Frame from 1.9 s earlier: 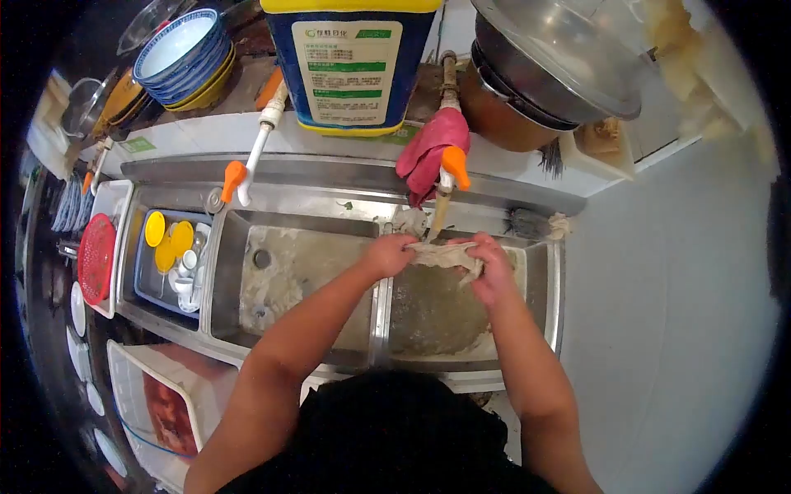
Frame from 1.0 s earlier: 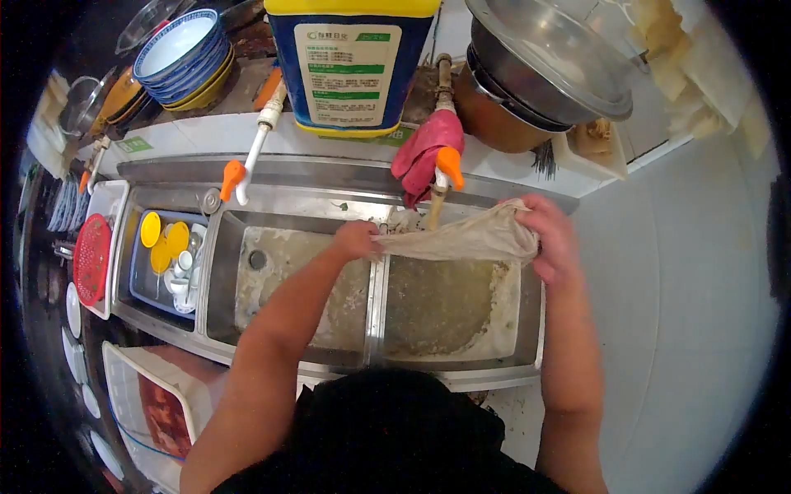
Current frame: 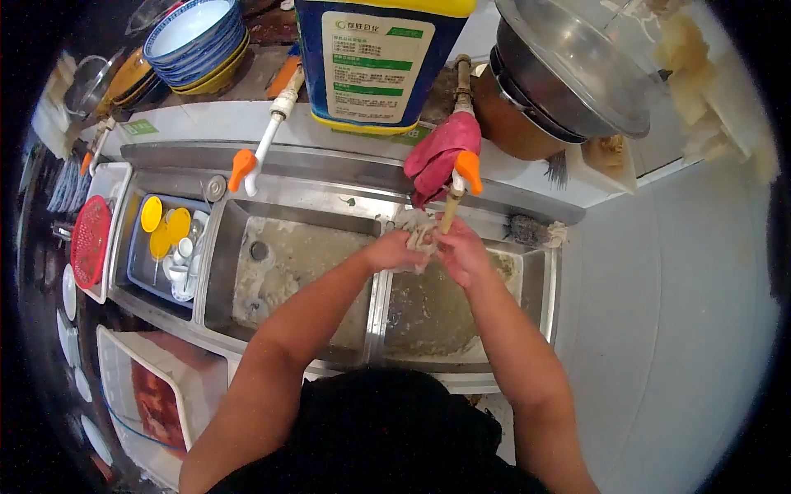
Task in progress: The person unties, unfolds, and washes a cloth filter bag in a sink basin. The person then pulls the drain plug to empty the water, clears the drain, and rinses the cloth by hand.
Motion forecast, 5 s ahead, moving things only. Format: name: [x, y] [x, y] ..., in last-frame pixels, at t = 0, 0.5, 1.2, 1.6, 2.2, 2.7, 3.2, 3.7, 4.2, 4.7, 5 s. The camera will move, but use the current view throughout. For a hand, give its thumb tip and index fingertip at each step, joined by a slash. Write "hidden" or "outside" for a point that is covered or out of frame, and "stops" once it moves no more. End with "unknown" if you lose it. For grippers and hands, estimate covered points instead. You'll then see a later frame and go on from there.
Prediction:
long beige cloth filter bag: [424, 237] [428, 251] [430, 256] [418, 251] [443, 247] [471, 253] [469, 271] [498, 134] [444, 143] stops
small off-white cloth: [408, 220] [408, 220] [408, 220] [408, 220] [408, 220] [408, 220] [408, 220] [408, 220] [408, 220] [412, 234] [416, 256]
left hand: [426, 266]/[428, 254] [427, 249]/[434, 239] [416, 248]/[426, 242] [404, 245]/[405, 235] [415, 269]/[415, 262] [370, 255]/[372, 251] [362, 261]/[355, 257] [347, 91]/[343, 110] [389, 248]/[381, 238] [407, 239]/[403, 235] [419, 242]/[410, 238]
right hand: [436, 230]/[436, 217] [443, 240]/[441, 240] [451, 233]/[450, 222] [444, 233]/[437, 231] [460, 219]/[451, 217] [573, 225]/[567, 218] [580, 246]/[571, 240] [677, 184]/[671, 171] [431, 251]/[430, 242] [422, 247]/[430, 243] [434, 272]/[442, 264]

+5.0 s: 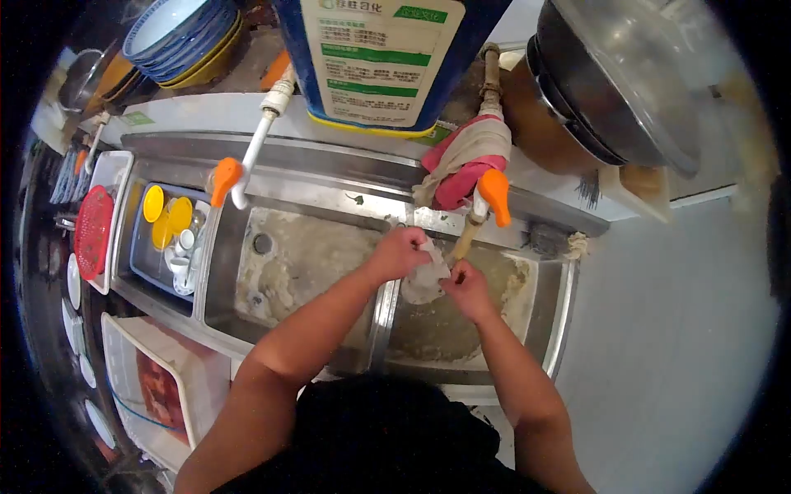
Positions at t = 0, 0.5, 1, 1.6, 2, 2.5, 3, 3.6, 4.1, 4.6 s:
small off-white cloth: [425, 273] [429, 271] [425, 269] [439, 256] [421, 279] [419, 246] [403, 252] [418, 256] [426, 278] [448, 266]
left hand: [429, 258]/[421, 252] [446, 275]/[447, 267] [410, 218]/[414, 213] [452, 242]/[458, 238] [420, 255]/[415, 238] [385, 204]/[378, 198] [360, 201]/[358, 201] [369, 208]/[367, 208] [455, 325]/[455, 309] [439, 259]/[428, 232]
right hand: [444, 287]/[453, 279] [450, 278]/[451, 274] [445, 287]/[457, 280] [440, 271]/[453, 254] [445, 267]/[449, 260] [463, 273]/[463, 272] [452, 266]/[448, 264] [479, 275]/[475, 272] [461, 269]/[441, 266] [463, 252]/[443, 246]

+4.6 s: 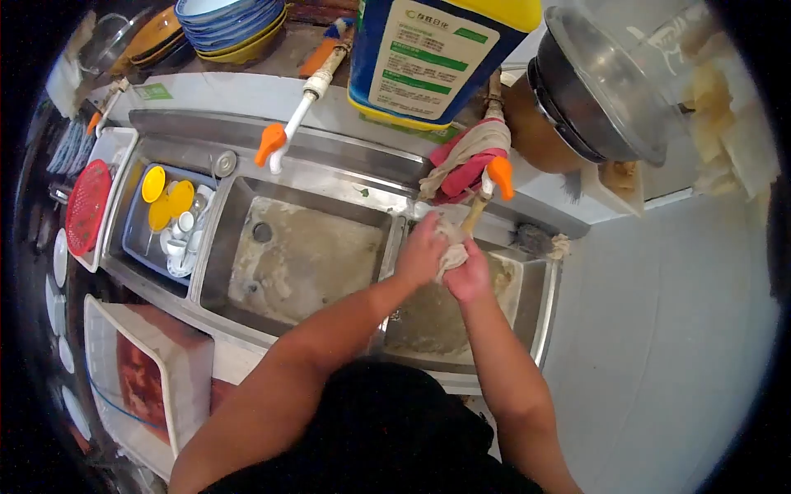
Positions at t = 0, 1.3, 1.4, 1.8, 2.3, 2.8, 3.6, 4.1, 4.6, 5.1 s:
small off-white cloth: [451, 248] [455, 283] [470, 283] [492, 144] [473, 150] stops
clump of food scraps: hidden hidden hidden hidden hidden [248, 286] [248, 286] [257, 290] [259, 281] [265, 298]
left hand: [446, 238]/[435, 217] [443, 263]/[435, 266] [453, 282]/[447, 269] [459, 160]/[467, 153] [336, 296]/[333, 293] [249, 315]/[247, 317] [238, 316]/[233, 318] stops
right hand: [465, 236]/[448, 230] [479, 251]/[471, 252] [487, 263]/[486, 256] [521, 182]/[531, 168] [487, 201]/[503, 161] [489, 192]/[480, 165] [289, 271]/[287, 260] [259, 291]/[256, 284] [260, 289]/[257, 280] [264, 297]/[264, 291]

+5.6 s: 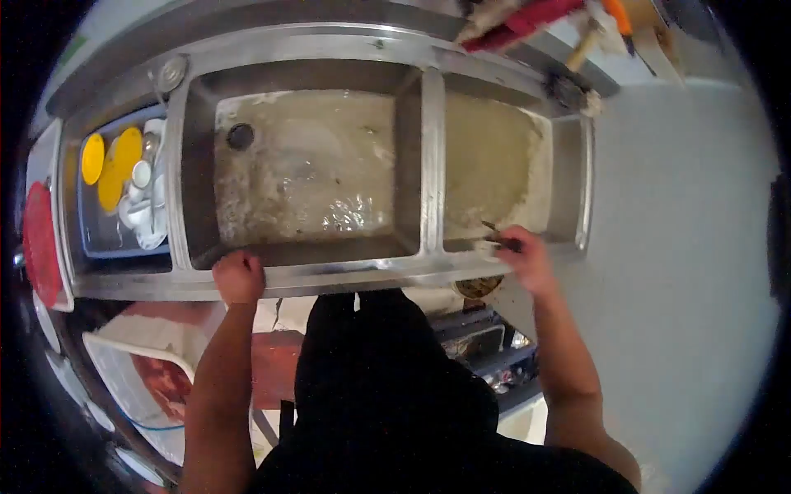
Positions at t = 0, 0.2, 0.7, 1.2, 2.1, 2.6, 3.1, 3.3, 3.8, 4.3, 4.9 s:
clump of food scraps: [499, 242] [536, 292] hidden hidden hidden hidden hidden hidden hidden hidden hidden
round perforated metal drain plug: hidden hidden hidden hidden hidden hidden hidden hidden [329, 205] [343, 216] [343, 216]
right hand: [500, 254]/[501, 240] [535, 298]/[537, 285] [451, 205]/[451, 189] [296, 160]/[298, 146] [308, 184]/[309, 178] [281, 177]/[280, 175] [292, 193]/[302, 189] [290, 189]/[297, 179] [322, 192]/[322, 193] [362, 205]/[358, 202] [476, 177]/[478, 175]

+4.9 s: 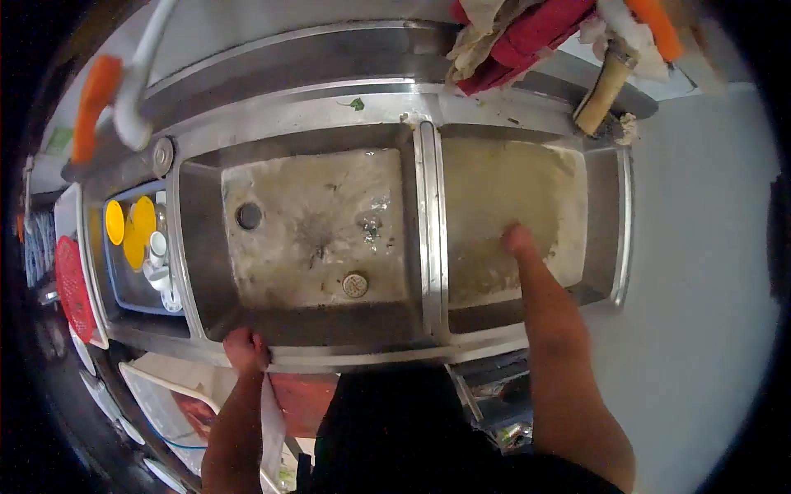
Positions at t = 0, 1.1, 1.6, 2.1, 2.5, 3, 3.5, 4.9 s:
metal drain strainer cup: hidden hidden hidden hidden hidden [531, 223] [581, 291] [516, 229]
right hand: [503, 231]/[506, 227] [501, 231]/[509, 225] [495, 236]/[499, 229] [492, 229]/[497, 224] [498, 234]/[505, 232] [528, 241]/[528, 236] [572, 316]/[578, 307] [519, 232]/[520, 226]

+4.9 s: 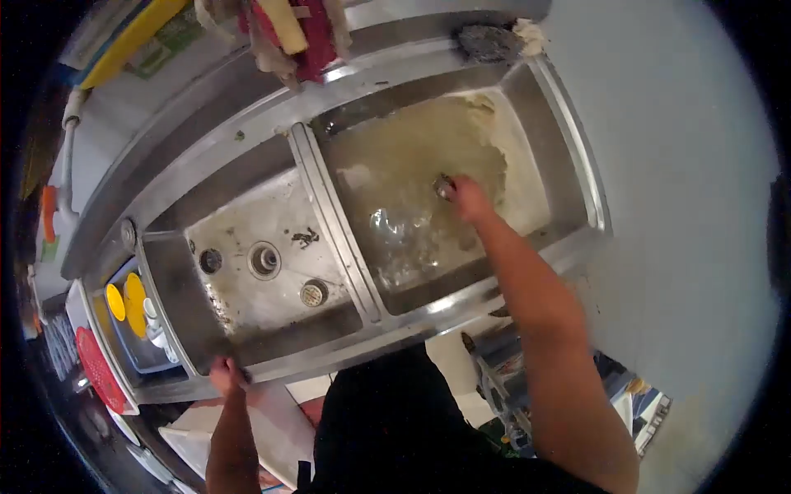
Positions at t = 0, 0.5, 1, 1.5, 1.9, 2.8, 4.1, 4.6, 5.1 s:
metal drain strainer cup: [445, 188] [422, 209] hidden hidden hidden hidden hidden hidden hidden
left hand: [228, 360]/[227, 362] [230, 363]/[230, 366] [229, 363]/[229, 367] [231, 360]/[230, 362] [231, 362]/[230, 366] [232, 365]/[230, 367] [231, 363]/[231, 366] [395, 205]/[397, 197] [362, 205]/[360, 192]
right hand: [448, 189]/[451, 183] [428, 189]/[427, 196] [432, 201]/[437, 194] [471, 150]/[485, 140] [431, 142]/[441, 132] [439, 220]/[445, 206] [421, 210]/[420, 207] [560, 284]/[562, 277] [597, 244]/[602, 231]

